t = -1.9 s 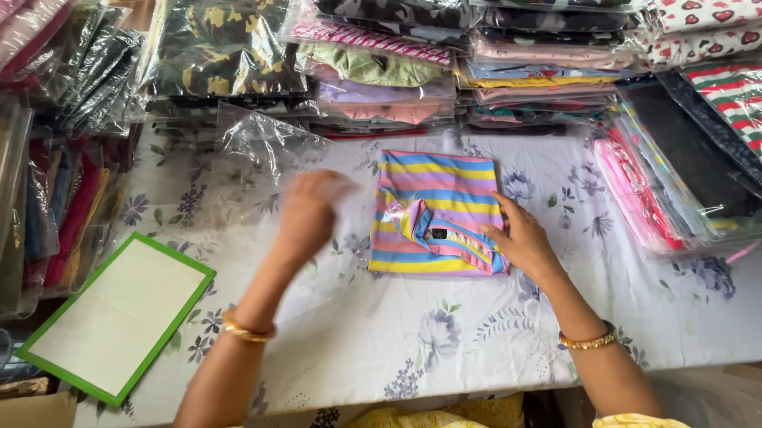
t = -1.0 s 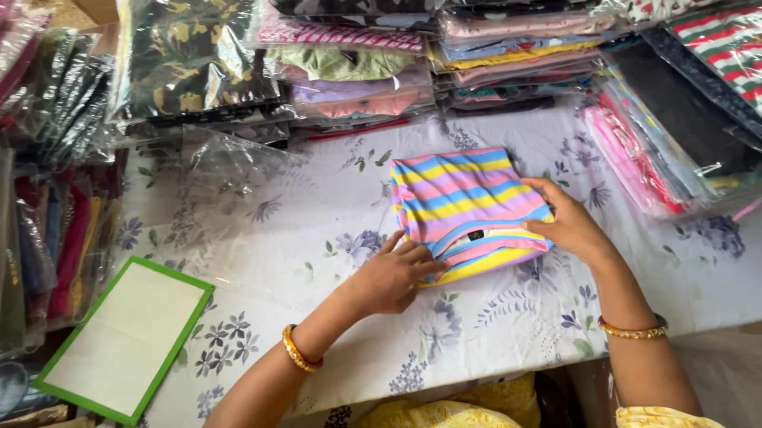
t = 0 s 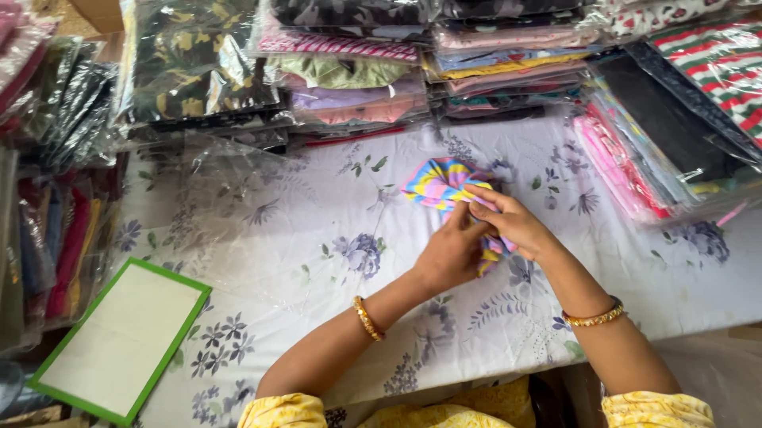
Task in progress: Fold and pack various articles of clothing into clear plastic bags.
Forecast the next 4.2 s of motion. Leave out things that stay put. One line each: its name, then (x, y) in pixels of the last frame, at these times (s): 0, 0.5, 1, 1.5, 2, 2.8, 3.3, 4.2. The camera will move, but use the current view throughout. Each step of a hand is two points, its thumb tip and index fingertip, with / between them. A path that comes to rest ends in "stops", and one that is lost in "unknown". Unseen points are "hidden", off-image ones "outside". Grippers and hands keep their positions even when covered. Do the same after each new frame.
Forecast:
pink, blue and yellow striped T-shirt: (458, 200) (462, 211) (426, 209) (397, 274) (370, 268) (339, 249) (390, 260) (393, 224)
clear plastic bag: (248, 214) (248, 214) (256, 214) (250, 216) (260, 214) (226, 221) (262, 227) (303, 231)
left hand: (481, 257)/(496, 230) (378, 221)/(378, 208) (329, 249)/(328, 241) (324, 240)/(323, 239) (316, 244)/(333, 227) (346, 277)/(366, 238) (372, 269)/(394, 235) (406, 296)/(420, 268)
right hand: (472, 208)/(462, 192) (477, 231)/(469, 197) (453, 228)/(438, 180) (440, 292)/(396, 266) (404, 293)/(365, 269) (377, 288)/(366, 258) (426, 254)/(416, 236) (386, 277)/(371, 248)

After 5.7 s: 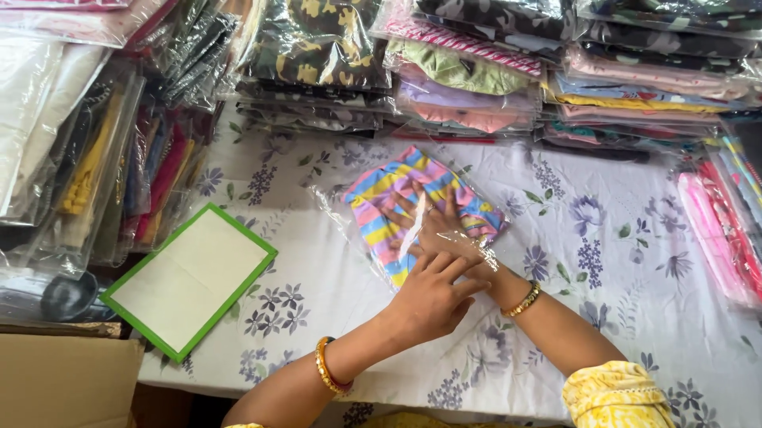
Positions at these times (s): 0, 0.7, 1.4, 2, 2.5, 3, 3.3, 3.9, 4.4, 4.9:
pink, blue and yellow striped T-shirt: (420, 212) (422, 205) (410, 206) (406, 212) (403, 213) (409, 220) (419, 225) (448, 238) stops
clear plastic bag: (417, 226) (416, 218) (412, 218) (411, 224) (412, 226) (418, 235) (428, 240) (452, 255) stops
left hand: (467, 303)/(485, 286) (465, 296)/(482, 283) (462, 291)/(478, 279) (461, 290)/(476, 281) (462, 292)/(478, 283) (420, 231)/(420, 204) (419, 247)/(406, 198) (433, 241)/(440, 191) (444, 255)/(448, 206) (375, 314)/(403, 288)
right hand: (396, 251)/(379, 211) (383, 242)/(364, 219) (389, 258)/(374, 230) (413, 255)/(387, 229) (386, 265)/(377, 233) (443, 256)/(436, 211) (500, 289)/(490, 261) (541, 319)/(532, 279) (487, 297)/(477, 246) (541, 303)/(516, 285)

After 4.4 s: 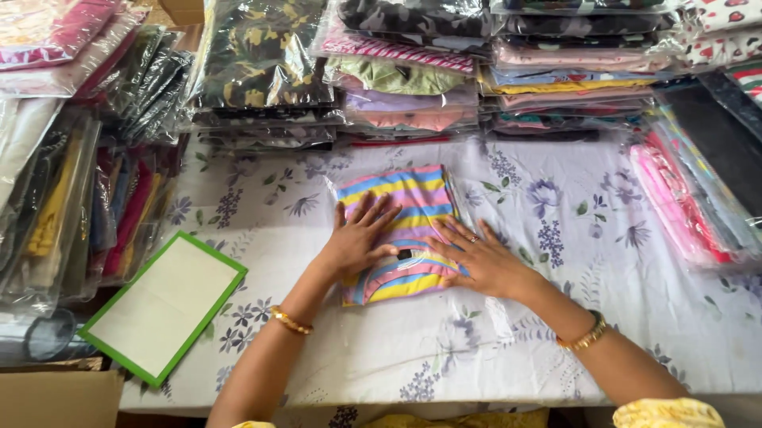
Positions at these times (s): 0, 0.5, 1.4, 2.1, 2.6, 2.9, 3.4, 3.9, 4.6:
pink, blue and yellow striped T-shirt: (399, 234) (399, 234) (394, 226) (394, 223) (396, 217) (389, 210) (392, 230) (392, 228) (396, 223)
clear plastic bag: (407, 252) (407, 252) (396, 232) (396, 231) (397, 219) (391, 210) (393, 230) (393, 233) (396, 227)
left hand: (396, 252)/(394, 206) (335, 318)/(356, 289) (329, 291)/(337, 279) (337, 297)/(327, 299) (329, 293)/(321, 265) (326, 286)/(321, 259) (323, 293)/(332, 286) (328, 277)/(324, 251) (346, 278)/(334, 237)
right hand: (443, 286)/(429, 239) (494, 284)/(466, 270) (472, 276)/(479, 272) (475, 280)/(474, 250) (478, 278)/(471, 241) (470, 273)/(467, 244) (473, 276)/(476, 279) (472, 270)/(470, 239) (450, 263)/(453, 222)

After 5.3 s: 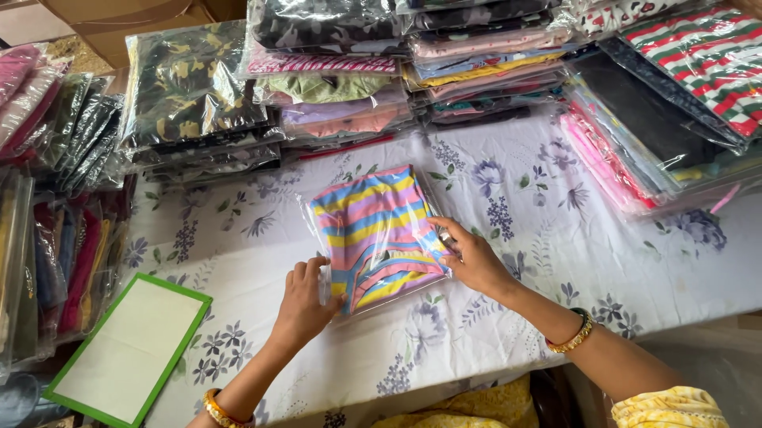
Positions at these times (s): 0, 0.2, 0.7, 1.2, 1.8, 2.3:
pink, blue and yellow striped T-shirt: (379, 238) (378, 239) (441, 201) outside (719, 82) (694, 98)
clear plastic bag: (379, 239) (378, 240) (438, 201) outside (722, 85) (696, 100)
left hand: (342, 296)/(325, 259) (344, 296)/(324, 260) (390, 262)/(372, 220) (685, 118)/(648, 51) (695, 104)/(670, 100) (682, 147)/(623, 117)
right hand: (442, 259)/(430, 220) (444, 260)/(430, 222) (516, 223)/(504, 194) outside (750, 71)/outside (716, 94)/(737, 48)

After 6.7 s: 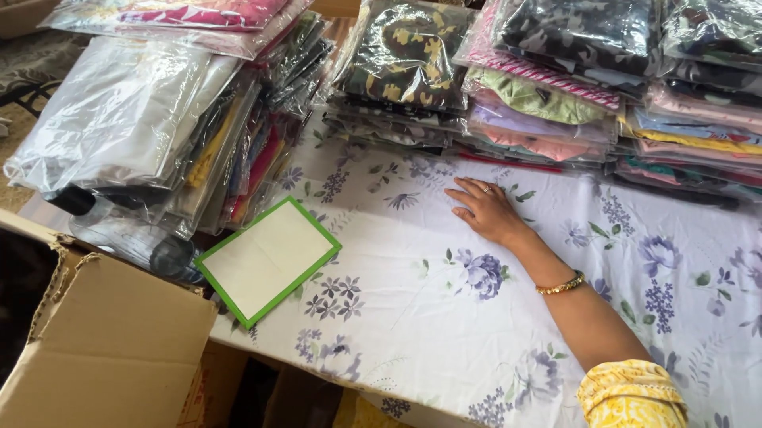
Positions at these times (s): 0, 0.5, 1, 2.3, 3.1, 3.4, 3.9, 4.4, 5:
brown camouflage pants: hidden hidden (357, 151) (518, 236) (563, 225) (533, 241) (530, 237) (527, 238) (558, 243)
right hand: (454, 214)/(447, 194) (453, 214)/(446, 193) (533, 208)/(525, 164) (599, 311)/(604, 271) outside (691, 297)/(691, 267) (703, 368)/(700, 337) (671, 374)/(693, 330) (692, 370)/(716, 346)

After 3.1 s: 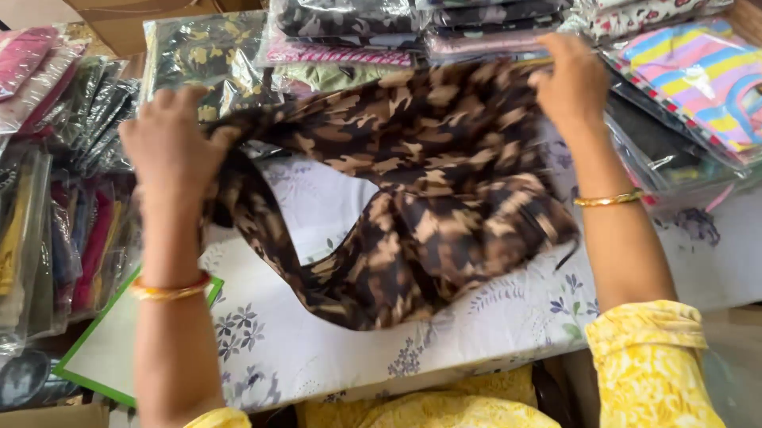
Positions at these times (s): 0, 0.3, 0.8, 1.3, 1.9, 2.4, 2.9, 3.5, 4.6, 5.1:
brown camouflage pants: (399, 190) (389, 213) (386, 211) (389, 212) (415, 205) (411, 204) (405, 210) (389, 204) (363, 201) (377, 190)
left hand: (239, 137)/(212, 104) (333, 294)/(351, 251) (301, 310)/(308, 273) (461, 183)/(482, 180) (497, 136)/(512, 126) (547, 191)/(547, 185) (458, 179)/(469, 169) (349, 329)/(376, 257) (323, 208)/(315, 175) (313, 200)/(305, 171)
right hand: (534, 77)/(544, 51) (520, 206)/(512, 183) (550, 256)/(539, 233) (532, 271)/(534, 230) (542, 261)/(548, 235) (541, 260)/(549, 235) (553, 268)/(541, 237) (555, 259)/(548, 238) (501, 170)/(498, 151) (542, 134)/(550, 125)

